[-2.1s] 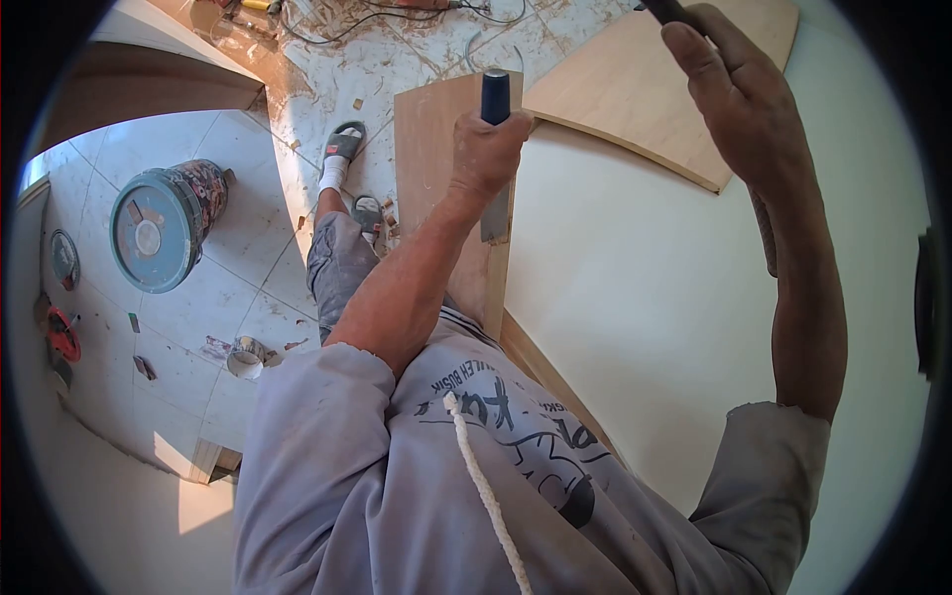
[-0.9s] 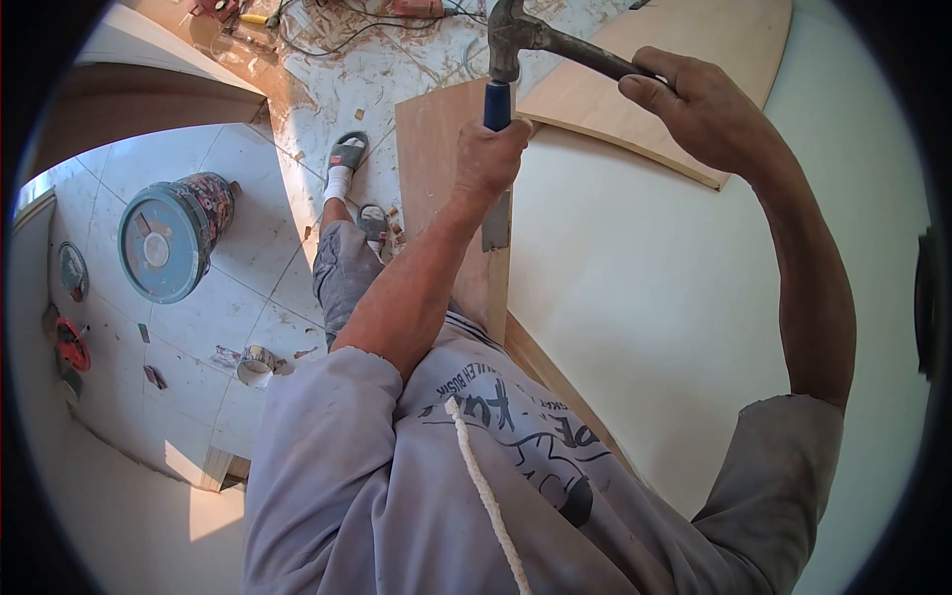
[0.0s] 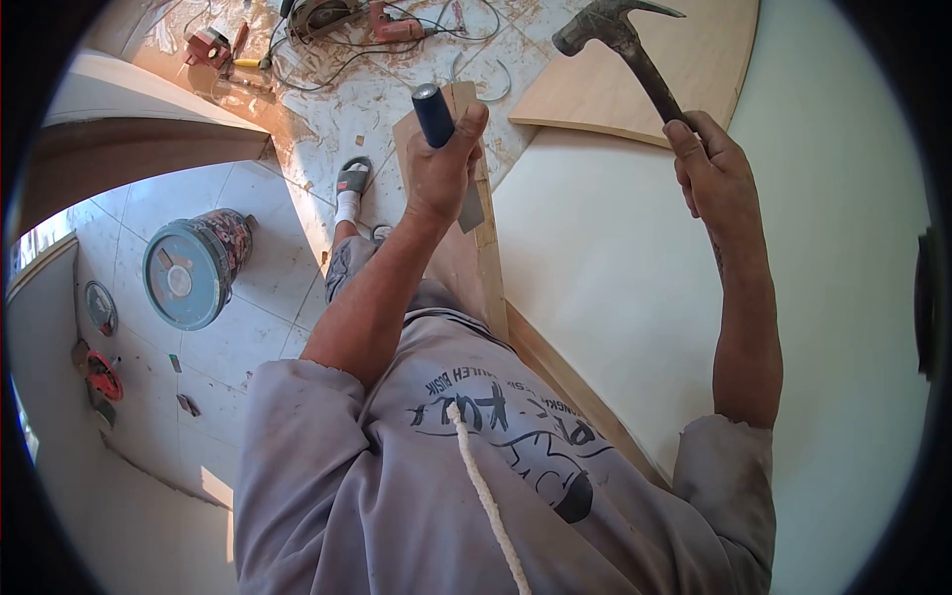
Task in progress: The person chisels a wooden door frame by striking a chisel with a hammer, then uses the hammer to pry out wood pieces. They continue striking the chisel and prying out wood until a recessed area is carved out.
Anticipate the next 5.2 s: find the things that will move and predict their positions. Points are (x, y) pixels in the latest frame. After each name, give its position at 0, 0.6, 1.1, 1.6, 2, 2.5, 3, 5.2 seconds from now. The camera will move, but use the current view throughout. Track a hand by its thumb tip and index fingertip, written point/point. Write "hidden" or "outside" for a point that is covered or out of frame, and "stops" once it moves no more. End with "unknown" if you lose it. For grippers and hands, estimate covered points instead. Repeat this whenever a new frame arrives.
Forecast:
blue-handled chisel: (439, 131) (483, 151) (498, 158) (517, 176) (528, 191) (509, 172) (516, 183) (529, 184)
claw hammer: (665, 104) (688, 138) (708, 167) (817, 255) (825, 304) (804, 339) (763, 345) (767, 339)
left hand: (477, 107)/(463, 150) (524, 138)/(508, 166) (537, 149)/(515, 179) (560, 171)/(533, 202) (576, 190)/(543, 218) (561, 170)/(529, 208) (559, 181)/(535, 209) (574, 185)/(547, 208)
right hand: (668, 119)/(667, 137) (687, 154)/(671, 169) (708, 181)/(684, 191) (821, 269)/(783, 231) (826, 317)/(795, 280) (803, 353)/(766, 336) (760, 362)/(730, 341) (764, 354)/(733, 337)

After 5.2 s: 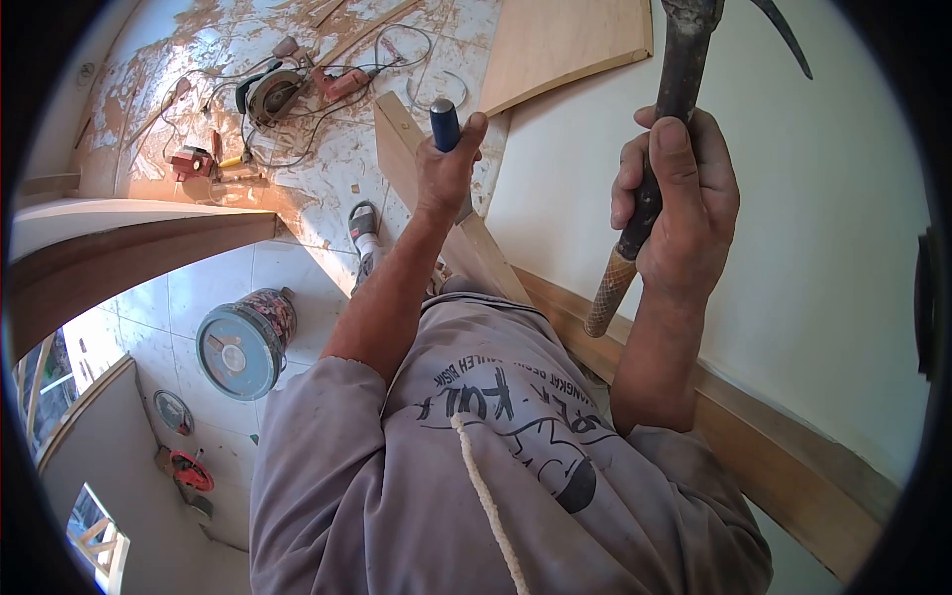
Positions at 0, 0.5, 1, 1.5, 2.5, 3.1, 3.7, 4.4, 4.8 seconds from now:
blue-handled chisel: (446, 137) (454, 139) (469, 143) (472, 149) (479, 159) (482, 154) (559, 291) (425, 140) (449, 213)
claw hammer: (674, 104) (676, 105) (635, 151) (583, 195) (804, 223) (622, 255) (683, 270) (662, 270) (651, 266)
left hand: (481, 117)/(476, 151) (490, 121)/(483, 155) (510, 131)/(495, 163) (511, 139)/(496, 168) (520, 153)/(493, 184) (531, 154)/(503, 177) (572, 284)/(540, 275) (454, 138)/(429, 153) (470, 216)/(446, 224)
right hand: (674, 115)/(646, 132) (675, 119)/(648, 132) (625, 173)/(616, 183) (579, 218)/(592, 221) (786, 243)/(728, 204) (614, 275)/(604, 279) (683, 286)/(659, 289) (665, 284)/(644, 286) (651, 282)/(636, 285)

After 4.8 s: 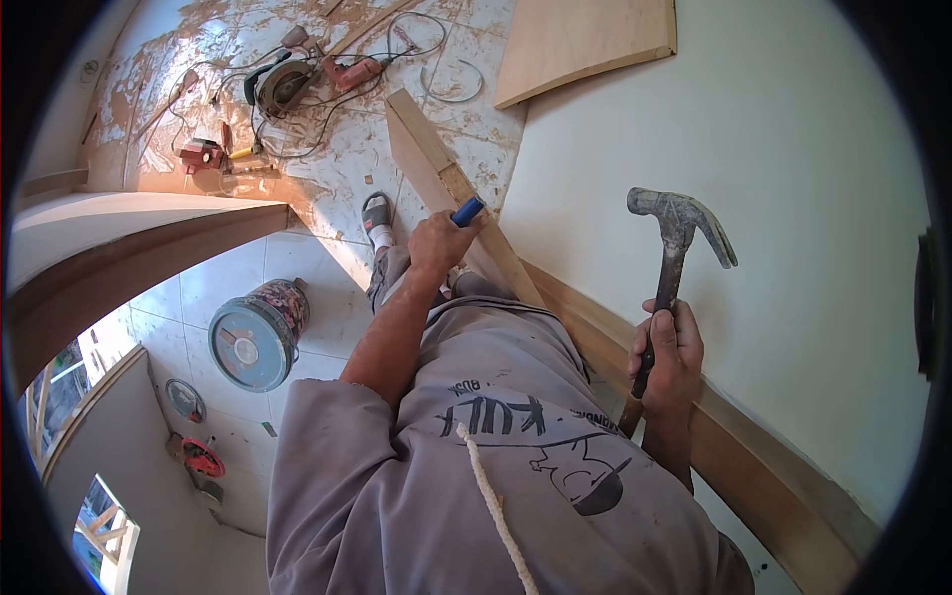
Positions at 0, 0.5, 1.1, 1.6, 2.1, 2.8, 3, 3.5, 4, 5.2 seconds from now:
blue-handled chisel: (463, 217) (351, 123) (370, 90) (376, 85) (382, 82) (405, 88) (401, 92) (411, 94) (422, 95) (422, 101)
claw hammer: (666, 292) (585, 213) (496, 89) (432, 12) (386, 13) outside (380, 8) (409, 11) (420, 15) (418, 19)
left hand: (484, 221)/(460, 227) (376, 109)/(387, 144) (383, 64)/(399, 97) (390, 60)/(403, 94) (407, 64)/(406, 92) (424, 78)/(432, 107) (423, 83)/(431, 110) (432, 88)/(437, 112) (441, 93)/(443, 116) (442, 99)/(446, 121)
right hand: (665, 309)/(649, 309) (582, 226)/(579, 240) (481, 108)/(502, 124) (411, 30)/(448, 48) outside/(429, 9) outside outside/(422, 2) (411, 8)/(453, 4) (417, 8)/(461, 7) (416, 13)/(460, 8)

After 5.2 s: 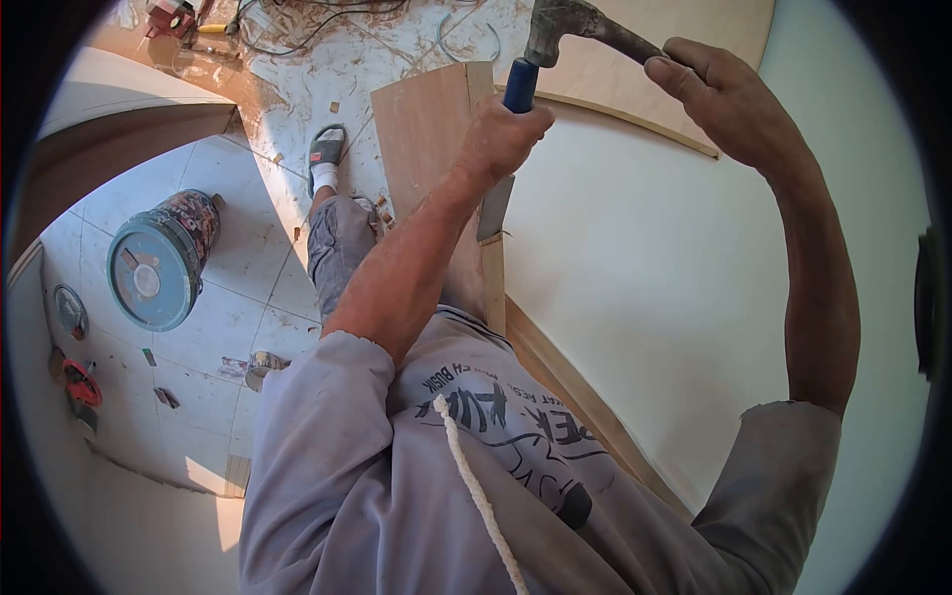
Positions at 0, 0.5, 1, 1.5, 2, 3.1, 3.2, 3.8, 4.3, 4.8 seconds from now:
blue-handled chisel: (518, 98) (523, 102) (521, 108) (549, 140) (499, 198) (441, 236) (468, 252) (476, 242) (477, 166) (473, 99)
claw hammer: (637, 49) (642, 65) (690, 27) (662, 76) (771, 189) (684, 259) (683, 260) (680, 262) (651, 277) (549, 313)
left hand: (545, 113)/(530, 135) (549, 122)/(533, 142) (551, 126)/(532, 143) (583, 156)/(555, 175) (523, 216)/(502, 203) (447, 244)/(450, 224) (470, 254)/(479, 237) (481, 254)/(462, 242) (504, 190)/(462, 173) (493, 121)/(468, 100)
right hand: (650, 49)/(684, 83) (660, 67)/(675, 79) (689, 40)/(711, 87) (671, 97)/(684, 136) (767, 200)/(739, 217) (677, 271)/(654, 285) (677, 274)/(655, 287) (676, 276)/(652, 287) (646, 291)/(624, 302) (548, 328)/(531, 333)

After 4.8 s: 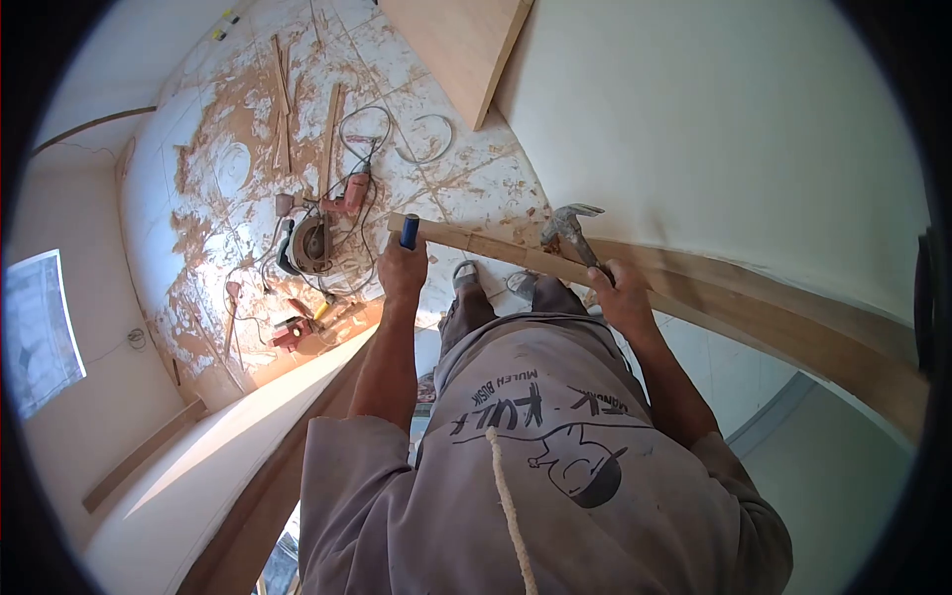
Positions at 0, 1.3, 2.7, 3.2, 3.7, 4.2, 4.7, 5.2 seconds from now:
blue-handled chisel: (408, 238) (542, 203) (608, 261) (607, 266) (614, 273) (628, 260) (618, 277) (606, 277)
claw hammer: (589, 257) (596, 384) (508, 388) (521, 386) (503, 380) (506, 379) (507, 379) (525, 377)
left hand: (425, 232)/(410, 237) (578, 213)/(538, 211) (619, 290)/(591, 274) (621, 293)/(596, 277) (634, 296)/(622, 282) (640, 281)/(617, 279) (622, 306)/(594, 289) (611, 308)/(590, 297)
right hand: (592, 271)/(601, 278) (591, 395)/(590, 400) (500, 392)/(486, 395) (513, 388)/(499, 391) (496, 382)/(485, 387) (499, 381)/(488, 387) (500, 381)/(489, 388) (517, 382)/(502, 387)

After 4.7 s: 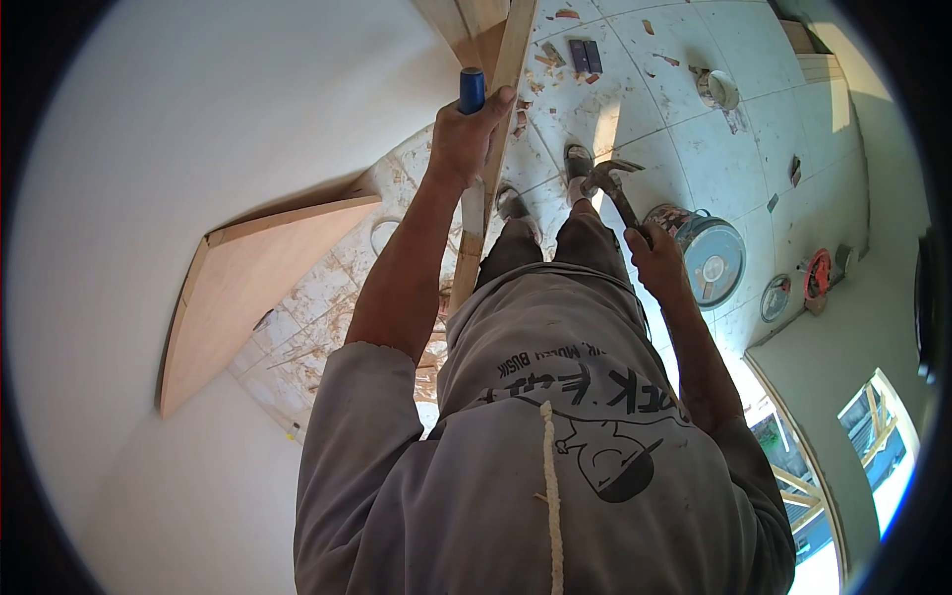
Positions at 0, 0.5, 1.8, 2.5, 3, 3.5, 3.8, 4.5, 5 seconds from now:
blue-handled chisel: (472, 101) (474, 117) (496, 103) (497, 102) (481, 118) (476, 116) (480, 116) (495, 116) (476, 121)
claw hammer: (628, 219) (624, 204) (606, 55) (600, 28) (622, 6) (615, 28) (613, 25) (585, 61) (597, 29)
left hand: (511, 92)/(494, 129) (515, 108)/(508, 131) (531, 107)/(515, 127) (524, 107)/(512, 124) (511, 120)/(498, 140) (509, 113)/(496, 137) (513, 114)/(499, 139) (520, 119)/(508, 138) (505, 119)/(492, 142)
right hand: (628, 232)/(637, 239) (628, 220)/(634, 233) (621, 53)/(625, 69) (617, 33)/(620, 50) (634, 12)/(636, 41) (631, 41)/(630, 66) (631, 36)/(631, 62) (601, 59)/(607, 60) (612, 39)/(613, 62)

